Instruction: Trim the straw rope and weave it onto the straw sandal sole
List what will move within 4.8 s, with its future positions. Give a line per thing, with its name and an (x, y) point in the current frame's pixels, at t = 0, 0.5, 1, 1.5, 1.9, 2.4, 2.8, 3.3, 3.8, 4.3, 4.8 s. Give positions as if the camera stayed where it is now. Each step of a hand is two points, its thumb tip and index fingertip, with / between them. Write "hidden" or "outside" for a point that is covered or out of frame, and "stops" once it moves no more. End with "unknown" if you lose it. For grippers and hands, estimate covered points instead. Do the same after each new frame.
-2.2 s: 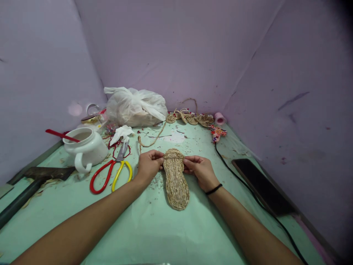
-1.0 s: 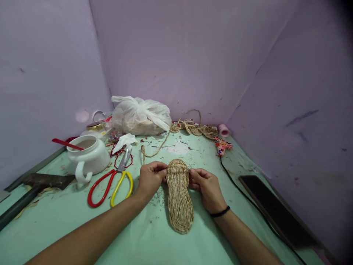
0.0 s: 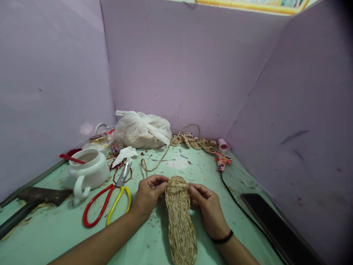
woven straw sandal sole: (180, 219) (175, 219) (176, 219) (185, 221) (182, 221) (178, 223) (175, 220) (173, 220) (174, 217) (175, 213) (175, 208)
right hand: (189, 187)/(186, 187) (187, 189)/(184, 186) (185, 191)/(184, 187) (189, 189)/(188, 185) (187, 191)/(187, 187) (187, 195)/(188, 191) (186, 195)/(188, 191) (185, 195)/(187, 192) (188, 188)/(185, 188) stops

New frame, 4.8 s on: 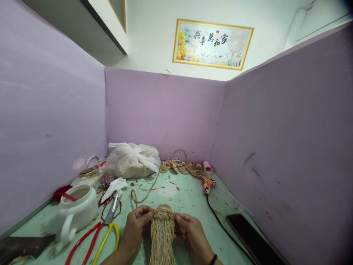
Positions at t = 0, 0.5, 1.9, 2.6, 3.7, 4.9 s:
woven straw sandal sole: (163, 239) (163, 238) (165, 252) (162, 259) (160, 257) outside
right hand: (173, 215)/(172, 220) (172, 216)/(172, 218) (175, 223)/(176, 221) (175, 227)/(174, 221) (172, 226)/(174, 222) (173, 228)/(173, 227)

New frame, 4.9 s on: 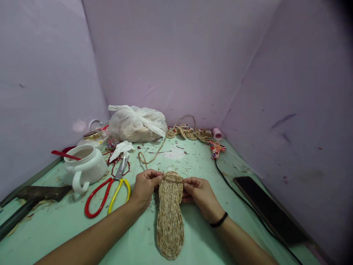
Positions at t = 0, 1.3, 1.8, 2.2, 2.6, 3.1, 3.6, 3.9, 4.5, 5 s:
woven straw sandal sole: (170, 214) (176, 209) (176, 212) (176, 208) (175, 209) (174, 208) (175, 209) (175, 208) (175, 208) (180, 206)
right hand: (181, 185)/(181, 184) (182, 178)/(182, 180) (179, 181)/(178, 181) (185, 176)/(179, 179) (183, 177)/(180, 178) (182, 178)/(180, 179) (182, 178)/(181, 180) (182, 179)/(181, 180) (182, 178)/(181, 180) (184, 176)/(183, 179)

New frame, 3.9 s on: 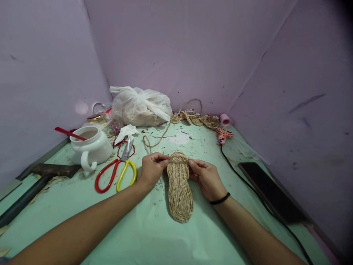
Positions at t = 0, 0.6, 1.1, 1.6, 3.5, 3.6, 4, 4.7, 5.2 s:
woven straw sandal sole: (179, 187) (179, 187) (185, 186) (187, 188) stops
red and yellow scissors: (121, 164) (121, 164) (121, 164) (121, 164) hidden hidden (120, 157) (173, 169) (173, 170)
long straw rope: (152, 146) (152, 147) (152, 146) (152, 146) (154, 141) (154, 141) (154, 141) (155, 138) (156, 138)
crumpled white tissue: (126, 132) (126, 132) (126, 132) (126, 132) hidden hidden (141, 107) stops
left hand: (170, 162)/(169, 159) (170, 162)/(169, 159) (173, 162)/(173, 159) (175, 163)/(177, 160) unknown
right hand: (187, 161)/(186, 162) (187, 160)/(186, 162) (189, 159)/(188, 161) (194, 161)/(193, 163) (195, 151)/(193, 155) (194, 151)/(193, 155) (193, 151)/(194, 158) (192, 152)/(190, 162) (190, 152)/(189, 163)

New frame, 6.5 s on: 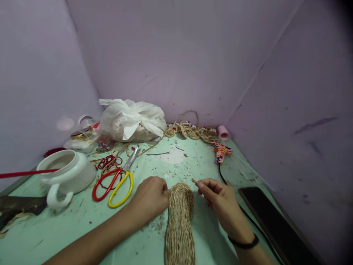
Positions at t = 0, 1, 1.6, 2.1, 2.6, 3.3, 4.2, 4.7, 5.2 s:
woven straw sandal sole: (180, 227) (186, 226) (192, 239) (188, 243) (188, 249) (183, 237) (170, 232) (167, 242) (164, 250)
short straw rope piece: (197, 185) (190, 181) (191, 189) (189, 190) (189, 192) (190, 189) (189, 199) (189, 206) (181, 213)
left hand: (169, 191)/(168, 197) (179, 196)/(183, 193) (181, 211)/(183, 211) (176, 214)/(176, 214) (178, 217)/(174, 217) (178, 198)/(178, 199) (185, 200)/(183, 211) (176, 212)/(172, 217) (171, 216)/(172, 222)
right hand: (196, 183)/(198, 190) (191, 179)/(190, 188) (183, 197)/(189, 199) (178, 211)/(188, 201) (181, 214)/(188, 203) (181, 198)/(187, 194) (186, 202)/(188, 203) (181, 214)/(181, 212) (178, 225)/(177, 221)

